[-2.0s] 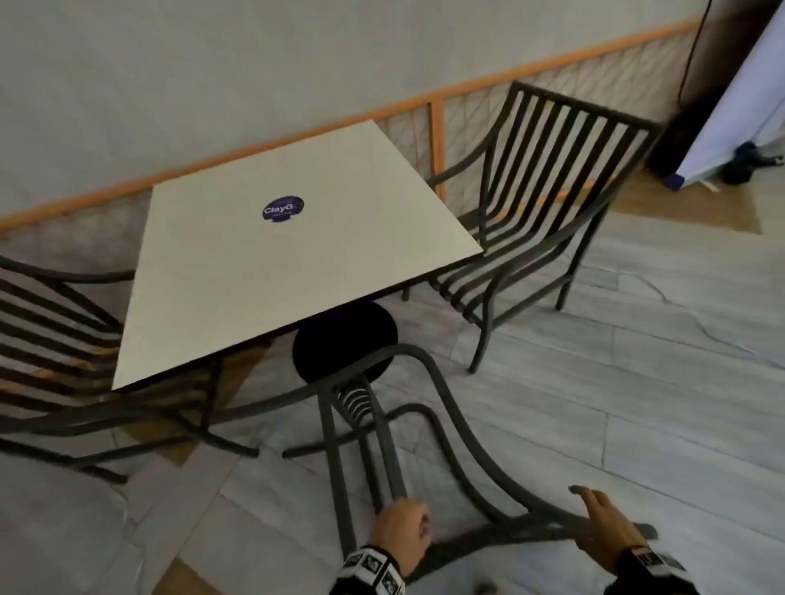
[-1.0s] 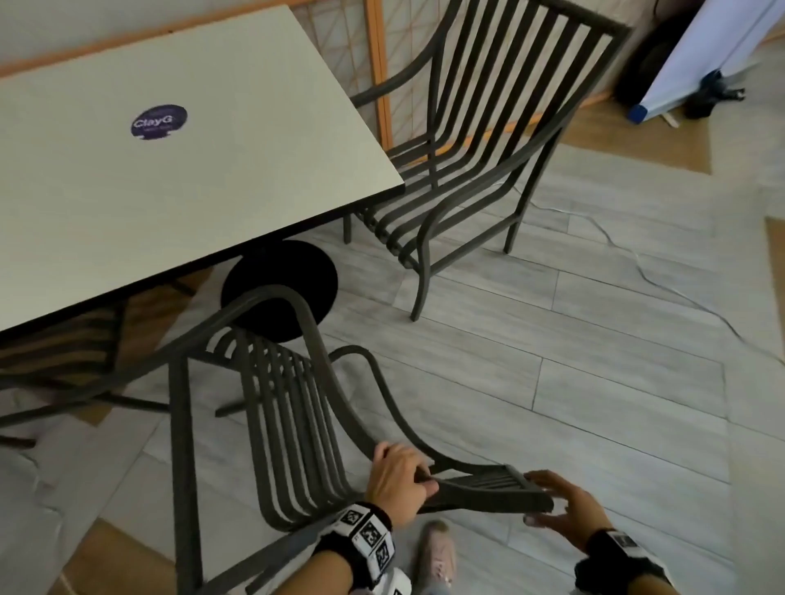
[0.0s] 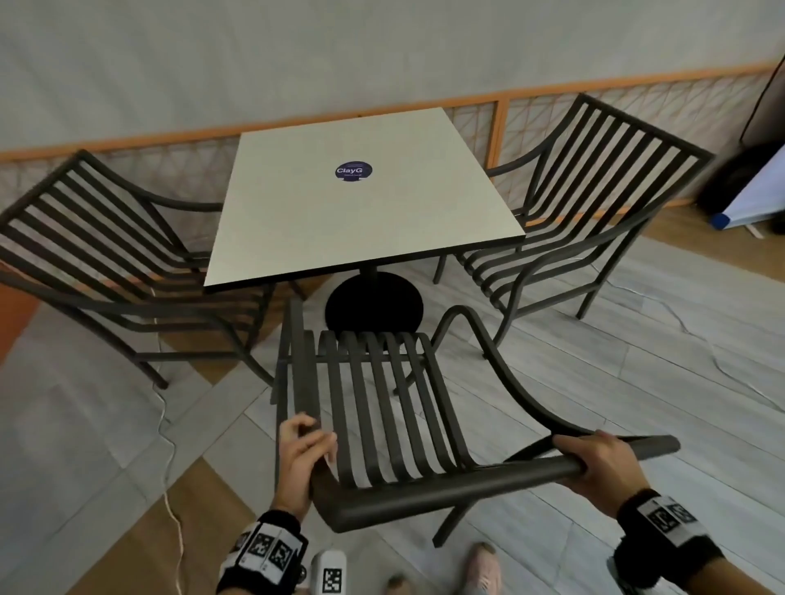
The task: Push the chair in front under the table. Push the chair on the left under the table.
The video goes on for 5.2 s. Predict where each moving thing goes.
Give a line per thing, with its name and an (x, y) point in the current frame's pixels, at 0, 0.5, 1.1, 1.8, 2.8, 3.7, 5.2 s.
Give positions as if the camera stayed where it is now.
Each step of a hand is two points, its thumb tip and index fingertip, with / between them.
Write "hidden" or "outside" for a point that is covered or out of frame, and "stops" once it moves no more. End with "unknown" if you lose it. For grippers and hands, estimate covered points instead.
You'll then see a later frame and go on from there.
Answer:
dark slatted metal armchair: (392, 436) (373, 455) (385, 443) (378, 374) (369, 354) (381, 359) (381, 359)
dark slatted metal armchair: (141, 270) (141, 270) (141, 270) (141, 270) (141, 270) (110, 246) (106, 215)
left hand: (351, 439)/(337, 439) (253, 570)/(269, 519) (268, 543)/(281, 527) (291, 433)/(295, 434) (242, 386)/(257, 369) (75, 295)/(79, 273) (121, 286)/(126, 273)
right hand: (563, 508)/(560, 469) (487, 561)/(473, 522) (461, 553)/(448, 521) (440, 403)/(450, 398) (309, 345)/(309, 343) (169, 313)/(168, 299) (173, 289)/(173, 277)

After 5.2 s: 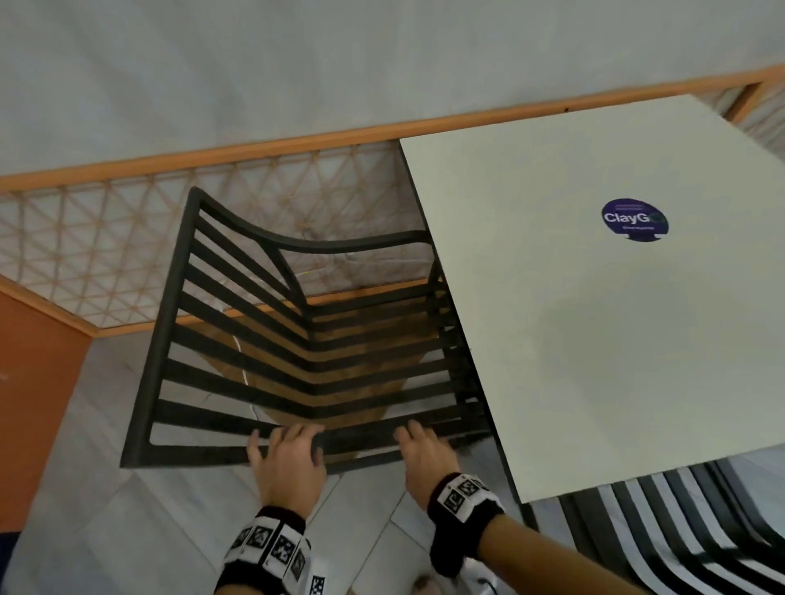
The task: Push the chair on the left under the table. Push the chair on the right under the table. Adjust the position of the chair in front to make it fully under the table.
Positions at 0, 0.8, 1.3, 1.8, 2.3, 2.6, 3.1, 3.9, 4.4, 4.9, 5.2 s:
dark slatted metal armchair: (675, 534) (675, 534) (675, 534) (675, 534) (675, 534) (675, 534) (675, 534) (675, 534) (675, 534) (675, 534) (668, 508)
dark slatted metal armchair: (307, 356) (200, 324) stops
left hand: (324, 467)/(327, 440) outside outside outside outside outside outside outside outside outside outside
right hand: (414, 469)/(398, 437) outside outside outside outside outside outside outside outside outside outside

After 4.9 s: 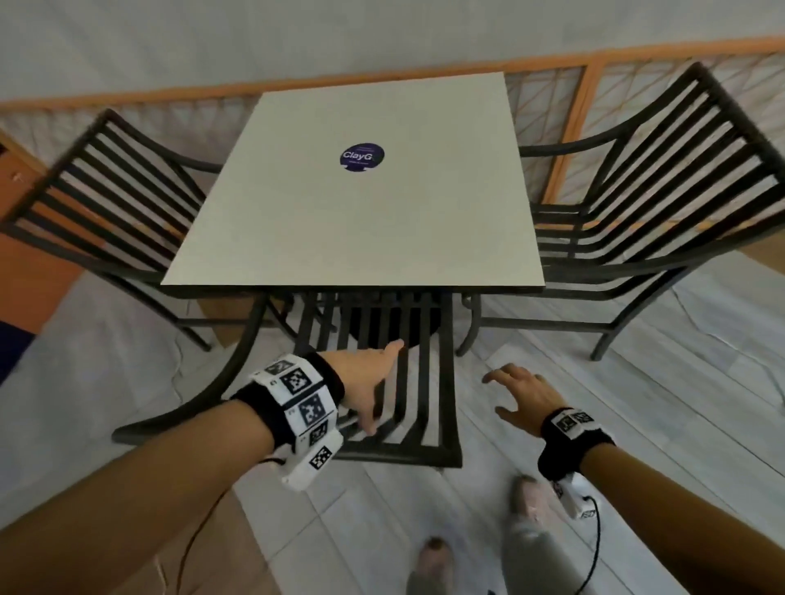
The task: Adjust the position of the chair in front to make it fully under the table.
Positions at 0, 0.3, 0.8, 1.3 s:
dark slatted metal armchair: (362, 393) (355, 379) (361, 384) (365, 374)
left hand: (380, 430)/(403, 336) (287, 482)/(315, 409) (293, 470)/(317, 458) (300, 451)/(324, 436)
right hand: (496, 409)/(486, 380) (443, 459)/(429, 421) (452, 468)/(442, 463) (455, 448)/(446, 440)

